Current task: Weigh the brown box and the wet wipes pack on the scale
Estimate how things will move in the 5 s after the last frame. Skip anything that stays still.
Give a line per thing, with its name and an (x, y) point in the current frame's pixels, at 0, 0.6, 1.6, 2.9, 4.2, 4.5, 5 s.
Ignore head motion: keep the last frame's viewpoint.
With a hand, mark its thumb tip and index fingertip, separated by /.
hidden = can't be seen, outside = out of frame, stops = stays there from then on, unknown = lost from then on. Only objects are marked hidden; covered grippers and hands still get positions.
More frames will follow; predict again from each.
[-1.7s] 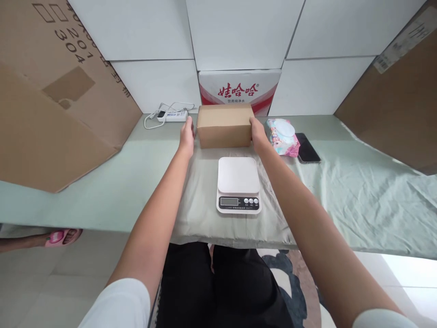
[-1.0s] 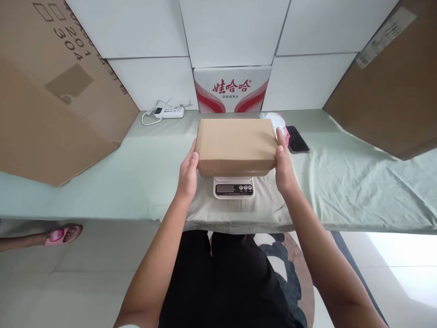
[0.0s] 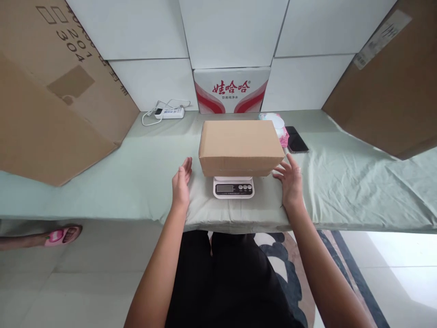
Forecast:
small brown cardboard box: (241, 148) (241, 148) (223, 119) stops
pink and blue wet wipes pack: (278, 128) (278, 128) (278, 128) hidden (232, 158) stops
left hand: (181, 165)/(189, 157) (187, 165)/(197, 166) (201, 119)/(201, 119) (192, 132)/(187, 125) stops
right hand: (295, 165)/(285, 153) (288, 169)/(280, 157) (243, 113)/(247, 105) unknown

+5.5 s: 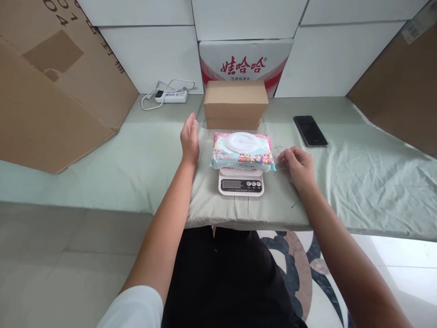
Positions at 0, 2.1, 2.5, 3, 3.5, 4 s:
small brown cardboard box: (236, 105) (234, 101) (242, 92) (256, 142) stops
left hand: (194, 118)/(195, 111) (205, 113)/(205, 108) (195, 122)/(200, 108) (201, 174)/(206, 151) (197, 176)/(202, 152) (198, 172)/(204, 150)
right hand: (284, 149)/(281, 160) (259, 87)/(256, 85) (280, 98)/(284, 75) (295, 157)/(306, 126) (300, 157)/(309, 128) (302, 165)/(309, 135)

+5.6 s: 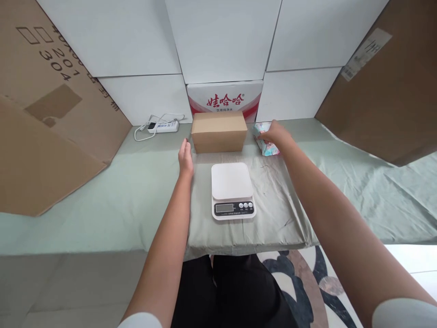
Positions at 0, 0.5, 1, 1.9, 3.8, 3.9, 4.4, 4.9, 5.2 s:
pink and blue wet wipes pack: (267, 140) (273, 136) (228, 175) (231, 178) (231, 178) (231, 178) (229, 178) (243, 175) (276, 145)
right hand: (259, 139)/(269, 127) (267, 135)/(268, 127) (230, 185)/(211, 159) (242, 187)/(229, 141) (246, 163)/(240, 146) (233, 178)/(226, 150) (225, 194)/(212, 162) (241, 179)/(233, 153) (267, 143)/(277, 130)

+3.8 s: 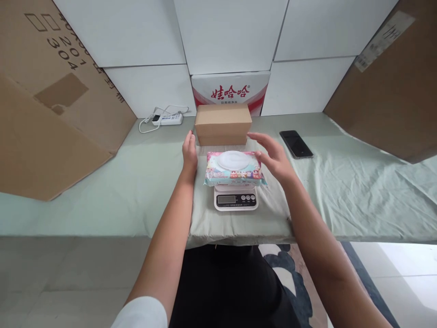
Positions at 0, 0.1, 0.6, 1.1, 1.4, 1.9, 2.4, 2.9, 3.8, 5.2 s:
small brown cardboard box: (223, 124) (223, 124) (223, 124) (223, 124) (223, 124) (223, 124) (221, 123) (235, 138) (243, 158) (242, 157)
pink and blue wet wipes pack: (234, 168) (234, 168) (232, 169) (246, 166) (282, 137) (273, 133) (279, 132) stops
right hand: (250, 153)/(244, 136) (236, 167)/(229, 139) (227, 185)/(215, 153) (244, 170)/(237, 143) (272, 135)/(284, 122) (264, 129)/(277, 124) (246, 119)/(247, 110) (272, 151)/(281, 122) (279, 176)/(288, 147) (290, 174)/(284, 151)

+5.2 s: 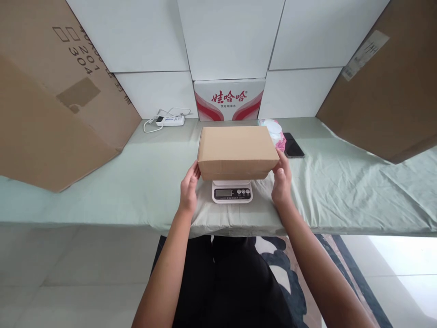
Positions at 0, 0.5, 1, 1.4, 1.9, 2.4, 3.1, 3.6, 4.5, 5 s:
small brown cardboard box: (238, 153) (217, 118) (215, 126) stops
pink and blue wet wipes pack: (274, 133) (274, 133) (274, 133) (267, 136) (272, 134) (229, 161) (228, 163) (228, 163) (258, 159) (264, 136)
left hand: (192, 174)/(199, 159) (187, 127)/(194, 128) (190, 131)/(192, 130) (186, 131)/(186, 129) (187, 131)/(187, 128) stops
right hand: (279, 167)/(275, 149) (245, 119)/(242, 109) unknown

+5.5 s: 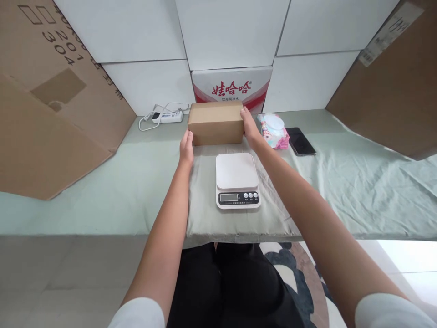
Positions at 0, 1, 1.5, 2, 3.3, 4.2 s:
small brown cardboard box: (216, 123) (245, 157) (246, 156) (217, 112) (217, 122) (217, 122)
pink and blue wet wipes pack: (274, 131) (274, 131) (274, 131) (274, 131) (279, 131) (230, 167)
left hand: (191, 129)/(194, 125) (202, 190)/(202, 165) (194, 188)/(196, 160) (180, 126)/(187, 120) (181, 128)/(180, 123) (186, 128)/(184, 122)
right hand: (238, 106)/(240, 103) (287, 163)/(284, 141) (290, 171)/(290, 144) (248, 108)/(247, 92) (270, 125)/(273, 110) (235, 174)/(211, 162)

